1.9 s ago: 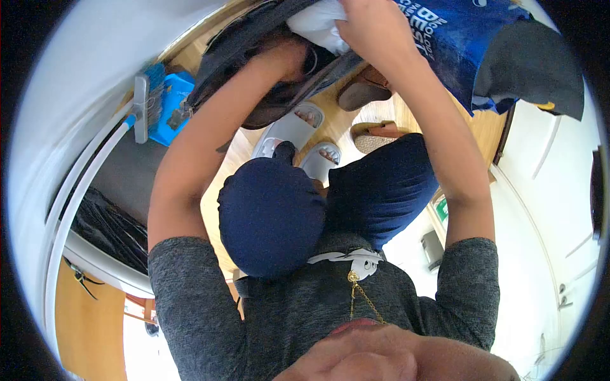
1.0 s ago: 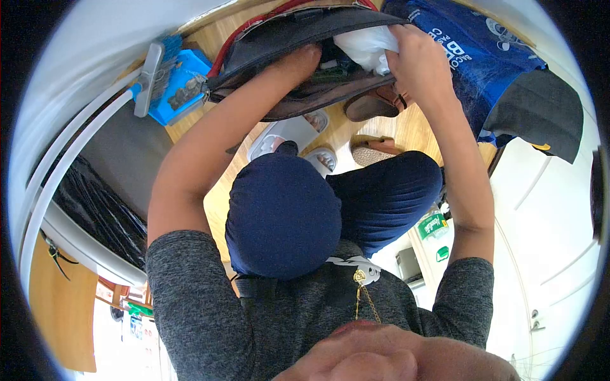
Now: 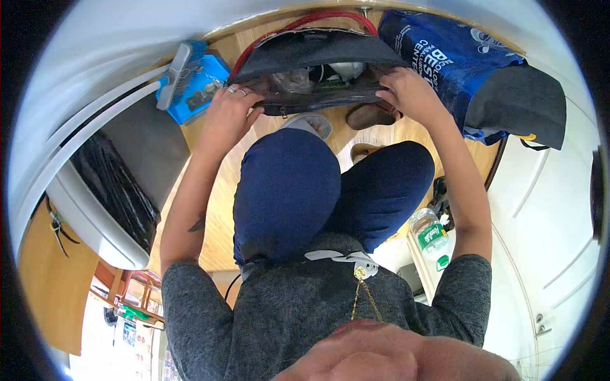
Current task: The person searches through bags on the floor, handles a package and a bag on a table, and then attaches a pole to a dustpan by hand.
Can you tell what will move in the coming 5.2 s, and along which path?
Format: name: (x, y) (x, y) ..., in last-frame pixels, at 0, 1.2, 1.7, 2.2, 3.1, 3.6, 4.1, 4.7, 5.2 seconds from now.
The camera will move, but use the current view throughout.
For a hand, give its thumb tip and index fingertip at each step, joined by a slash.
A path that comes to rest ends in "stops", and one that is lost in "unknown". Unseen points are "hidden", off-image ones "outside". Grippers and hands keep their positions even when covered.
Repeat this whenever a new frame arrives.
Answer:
black bag with red trim: (315, 69) (195, 374) hidden hidden hidden hidden hidden hidden hidden
brown paper package with cartoon sticker: hidden (150, 321) (150, 321) (150, 321) (150, 321) (149, 322) (154, 327) (171, 331) (160, 326)
left hand: (262, 109)/(262, 93) (230, 375)/(244, 365) (196, 371)/(197, 364) (180, 353)/(186, 346) (162, 335)/(167, 333) (156, 325)/(162, 321) (163, 329)/(164, 323) (176, 340)/(178, 332) (169, 334)/(171, 327)
right hand: (378, 95)/(383, 85) outside/(344, 380) (130, 366)/(127, 359) (109, 351)/(107, 345) (134, 335)/(134, 332) (140, 321)/(137, 317) (143, 327)/(142, 325) (142, 313)/(143, 315) (131, 308)/(127, 306)

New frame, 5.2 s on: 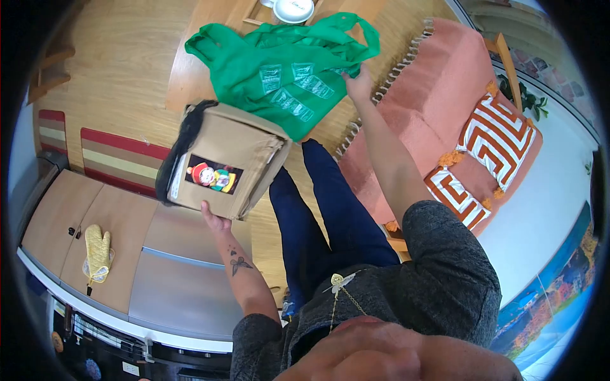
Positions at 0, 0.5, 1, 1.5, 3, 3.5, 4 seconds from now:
brown paper package with cartoon sticker: (225, 162) (265, 100) stops
green tote bag: (284, 74) (283, 42) stops
left hand: (200, 201)/(206, 189) (230, 130)/(216, 136) (205, 220)/(202, 213) (126, 267)/(125, 258) unknown
right hand: (338, 73)/(354, 60) (353, 104)/(356, 98) (346, 96)/(343, 86) (86, 232)/(83, 217) unknown

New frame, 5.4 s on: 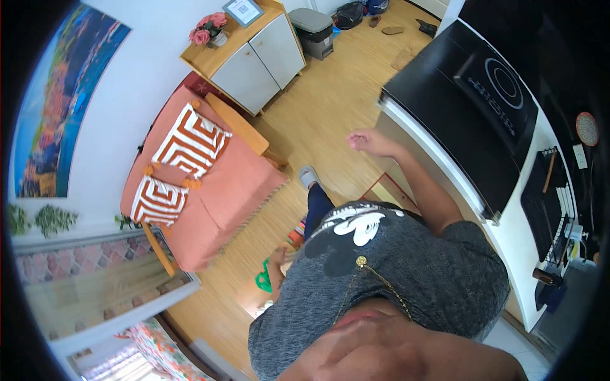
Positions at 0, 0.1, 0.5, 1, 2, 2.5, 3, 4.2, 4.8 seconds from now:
blue long-handled dustpan: (335, 31) (335, 31) (335, 31) (335, 31) (335, 31) (327, 31) (342, 25) (402, 7) (413, 12)
white broom with blue grip: hidden hidden hidden hidden outside outside outside outside (439, 27)
left hand: (287, 243)/(290, 245) (266, 217)/(269, 220) (246, 88)/(248, 91) (270, 37)/(269, 41) outside outside outside outside outside
right hand: (352, 146)/(347, 141) (331, 116)/(329, 111) (334, 76)/(336, 74) (331, 4)/(335, 4) outside outside outside outside (450, 17)/(449, 17)

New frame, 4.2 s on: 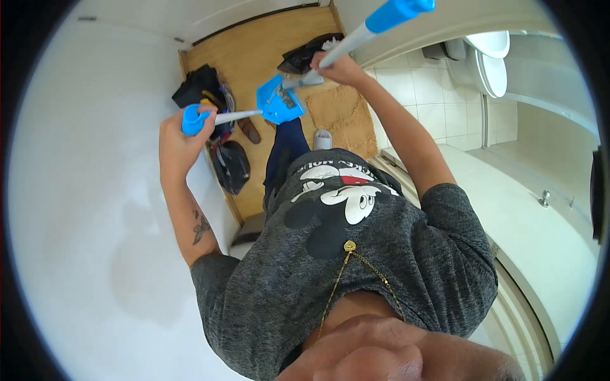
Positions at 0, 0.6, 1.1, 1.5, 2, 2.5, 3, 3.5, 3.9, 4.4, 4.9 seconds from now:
blue long-handled dustpan: (279, 100) (288, 62) (309, 49) (309, 44) (291, 73) (302, 73) (303, 61) (305, 60) (304, 55) (301, 49) (292, 51)
white broom with blue grip: (307, 79) (352, 85) (356, 82) stops
black plastic trash bag: (310, 52) (310, 52) (310, 52) (310, 52) (310, 52) (314, 51) (308, 39) (306, 40) (306, 39) (314, 31) (318, 38)
left hand: (211, 114)/(208, 113) (220, 33)/(218, 32) outside/(261, 14) outside/(284, 3) (298, 22)/(303, 20) (286, 62)/(282, 62) (276, 48)/(276, 48) (273, 46)/(272, 46) (283, 54)/(282, 52) (283, 39)/(282, 45) (301, 28)/(291, 25)
right hand: (317, 70)/(318, 67) (373, 79)/(371, 77) (371, 75)/(385, 71) (349, 81)/(352, 77) (316, 59)/(317, 57) (333, 39)/(333, 40) (318, 6)/(321, 9) outside outside (342, 23)/(338, 28) (348, 55)/(341, 54)

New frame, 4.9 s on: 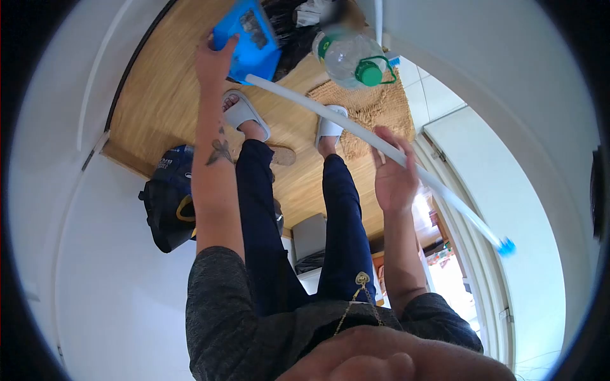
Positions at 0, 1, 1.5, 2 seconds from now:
blue long-handled dustpan: (246, 40) (245, 26) (237, 23) (232, 21)
white broom with blue grip: (381, 48) (381, 48) (375, 14) (374, 33)
left hand: (241, 35)/(214, 30) (244, 63)/(217, 59) (240, 85)/(244, 95) (232, 82)/(235, 91)
right hand: (411, 154)/(393, 152) (344, 203)/(351, 201) (385, 26)/(412, 1) outside

